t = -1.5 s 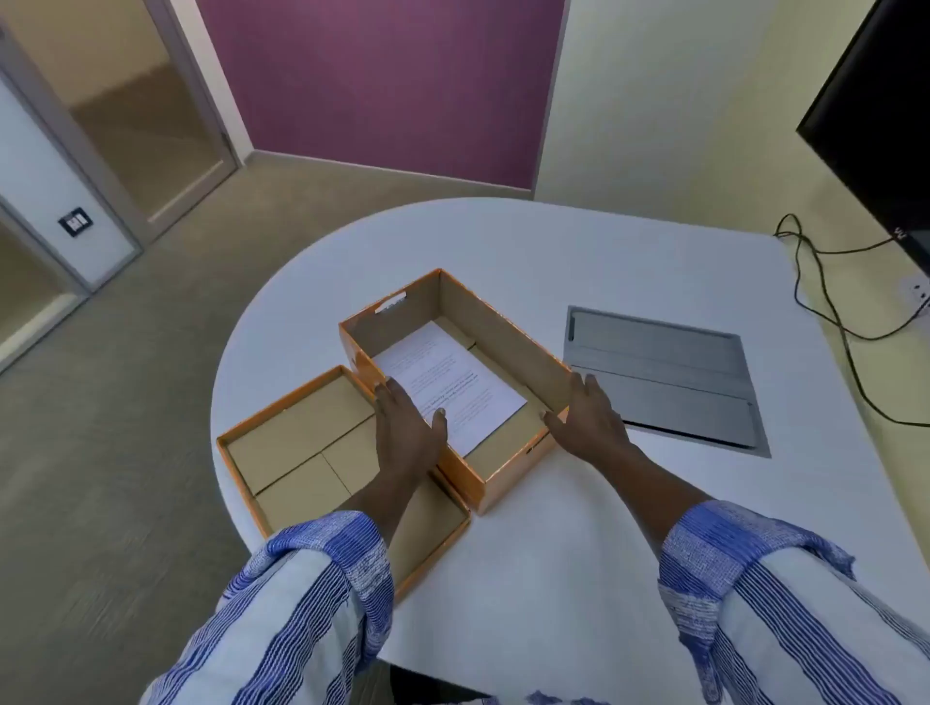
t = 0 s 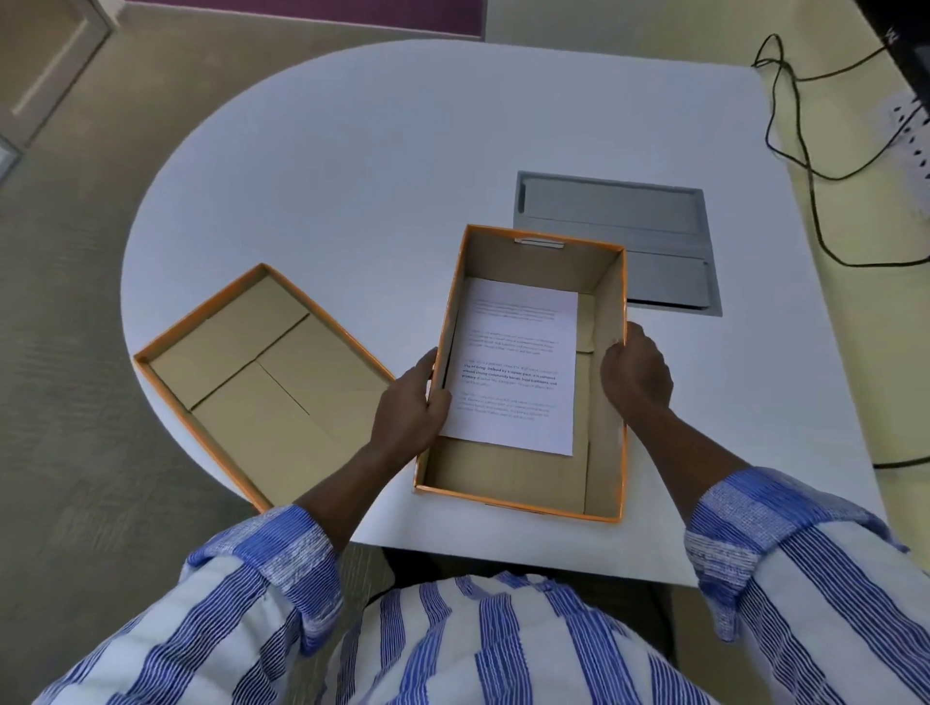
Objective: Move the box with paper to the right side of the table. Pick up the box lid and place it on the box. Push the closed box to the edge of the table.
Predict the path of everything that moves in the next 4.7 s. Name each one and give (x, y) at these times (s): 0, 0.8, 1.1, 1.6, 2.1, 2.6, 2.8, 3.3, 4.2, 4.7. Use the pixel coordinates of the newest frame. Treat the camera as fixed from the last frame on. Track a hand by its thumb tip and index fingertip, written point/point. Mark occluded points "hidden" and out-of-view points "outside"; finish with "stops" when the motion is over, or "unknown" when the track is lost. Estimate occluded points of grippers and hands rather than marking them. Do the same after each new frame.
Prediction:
orange cardboard box: (526, 375) (455, 353) stops
orange box lid: (276, 392) (274, 395) (278, 396) (266, 352) (229, 274) (369, 302) (433, 294) (540, 352) (542, 372) (540, 376)
left hand: (438, 386)/(448, 346) (259, 424)/(225, 412) (236, 462)/(222, 464) (157, 381)/(203, 401) (247, 349)/(271, 374) (294, 336)/(312, 359) (339, 311)/(353, 333) (458, 338)/(430, 328) (456, 383)/(424, 385) (462, 398)/(421, 397)
right hand: (615, 347)/(627, 335) (335, 380)/(346, 332) (346, 403)/(368, 360) (218, 390)/(243, 388) (231, 286)/(243, 301) (433, 256)/(423, 255) (503, 277)/(512, 272) (617, 373)/(633, 370) (616, 423)/(637, 404) (602, 426)/(639, 405)

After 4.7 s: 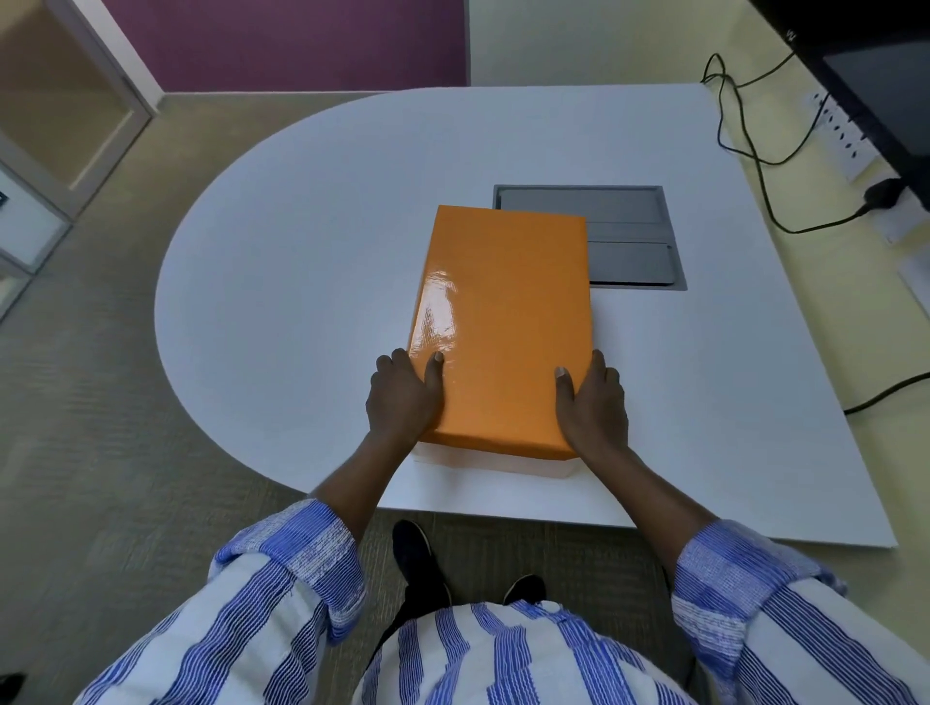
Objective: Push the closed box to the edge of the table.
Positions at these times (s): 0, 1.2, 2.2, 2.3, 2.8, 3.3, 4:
orange cardboard box: (497, 459) (497, 459) (497, 459) (497, 459) (500, 348) (548, 346) (711, 384)
orange box lid: (504, 331) (501, 336) (499, 339) (499, 339) (496, 337) (548, 337) (715, 378)
left hand: (436, 352)/(404, 360) (471, 245)/(437, 215) (470, 261)/(434, 231) (463, 277)/(423, 249) (459, 300)/(417, 276) (501, 294)/(477, 299) (674, 327)/(635, 331)
right hand: (560, 369)/(596, 353) (506, 258)/(546, 228) (512, 262)/(560, 234) (522, 279)/(575, 255) (529, 313)/(586, 297) (600, 298)/(619, 315) (786, 335)/(824, 343)

